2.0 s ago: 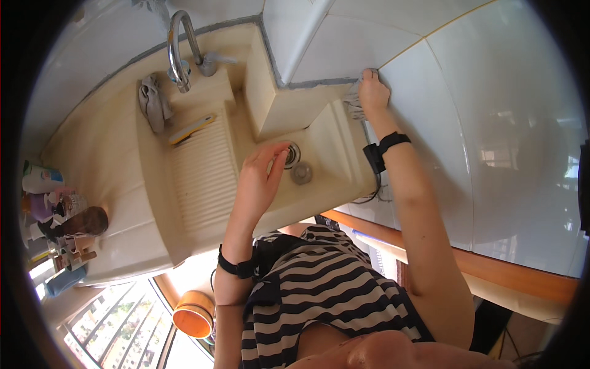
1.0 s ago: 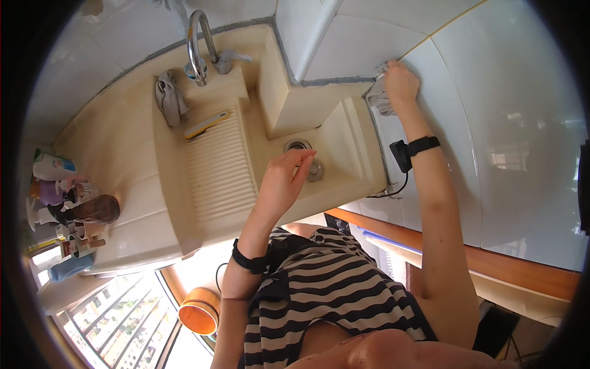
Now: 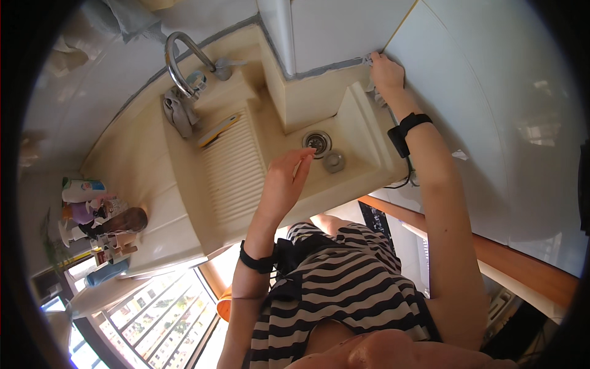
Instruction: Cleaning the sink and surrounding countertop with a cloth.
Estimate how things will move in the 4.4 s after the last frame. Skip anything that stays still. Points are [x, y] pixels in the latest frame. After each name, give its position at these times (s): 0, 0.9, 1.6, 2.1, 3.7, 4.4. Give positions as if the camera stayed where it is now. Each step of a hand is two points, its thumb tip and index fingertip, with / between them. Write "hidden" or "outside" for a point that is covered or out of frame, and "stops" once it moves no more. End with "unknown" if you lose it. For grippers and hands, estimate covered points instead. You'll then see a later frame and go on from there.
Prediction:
gray cleaning cloth: [373, 81] [304, 82] [353, 86] [317, 77] [331, 76] [308, 83]
left hand: [308, 157]/[310, 149] [286, 148]/[288, 142] [351, 101]/[337, 88] [319, 100]/[314, 94] [335, 101]/[326, 84] [314, 102]/[306, 92]
right hand: [372, 60]/[373, 56] [304, 82]/[305, 78] [370, 68]/[363, 67] [319, 85]/[325, 79] [339, 81]/[341, 70] [314, 87]/[319, 78]

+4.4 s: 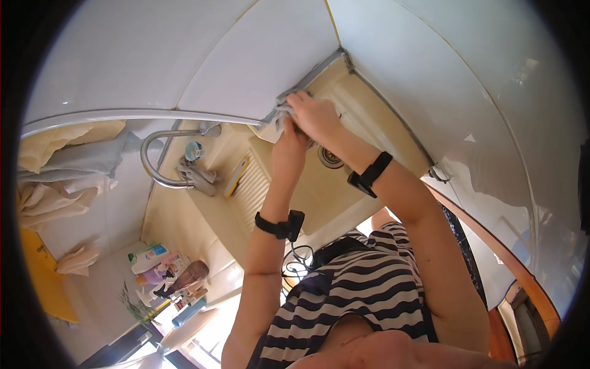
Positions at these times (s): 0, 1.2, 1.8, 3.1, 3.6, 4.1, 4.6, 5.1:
gray cleaning cloth: [285, 111] [365, 109] [368, 114] [332, 106] [352, 95] [353, 110] [362, 126] [353, 112]
left hand: [300, 127]/[289, 118] [354, 99]/[353, 88] [358, 101]/[357, 93] [342, 118]/[344, 113] [359, 100]/[339, 96] [350, 113]/[348, 107] [359, 122]/[354, 124] [349, 112]/[347, 109]
right hand: [293, 112]/[293, 102] [360, 88]/[364, 84] [362, 86]/[366, 85] [334, 113]/[330, 104] [363, 102]/[357, 88] [363, 103]/[360, 92] [366, 103]/[362, 92] [359, 105]/[357, 94]

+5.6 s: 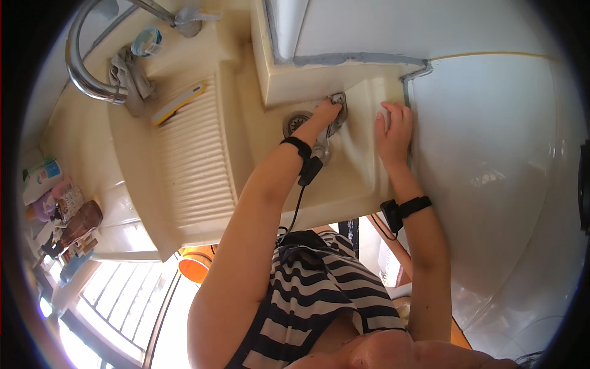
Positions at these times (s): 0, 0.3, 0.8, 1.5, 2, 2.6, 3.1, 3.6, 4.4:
gray cleaning cloth: [337, 113] [355, 101] [332, 109] [366, 96] [359, 104] [277, 121] [276, 121] [250, 27] [237, 63]
left hand: [339, 104]/[332, 104] [355, 101]/[348, 100] [338, 108]/[328, 103] [361, 108]/[362, 92] [349, 113]/[345, 95] [281, 111]/[270, 101] [260, 109]/[261, 105] [264, 39]/[256, 30] [214, 40]/[218, 35]

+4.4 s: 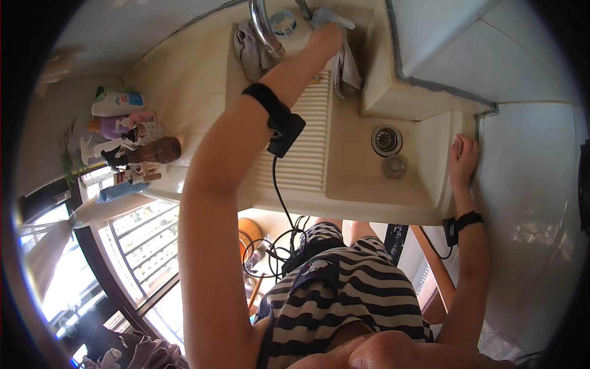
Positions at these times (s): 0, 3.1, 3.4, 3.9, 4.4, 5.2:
gray cleaning cloth: [345, 68] [367, 98] [342, 95] [358, 103] [350, 93] [363, 101]
left hand: [330, 43]/[332, 40] [360, 61]/[364, 68] [342, 62]/[337, 56] [356, 62]/[353, 62] [347, 55]/[340, 52] [359, 53]/[365, 61]
right hand: [455, 138]/[456, 133] [454, 145]/[461, 141] [438, 129]/[445, 124] [448, 142]/[456, 138] [440, 127]/[448, 123] unknown

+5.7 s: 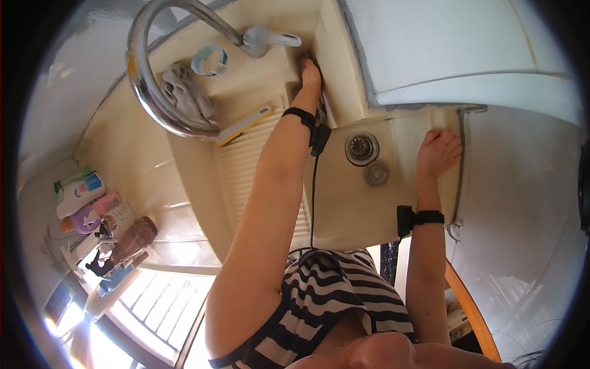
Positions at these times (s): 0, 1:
gray cleaning cloth: [322, 107] [304, 98]

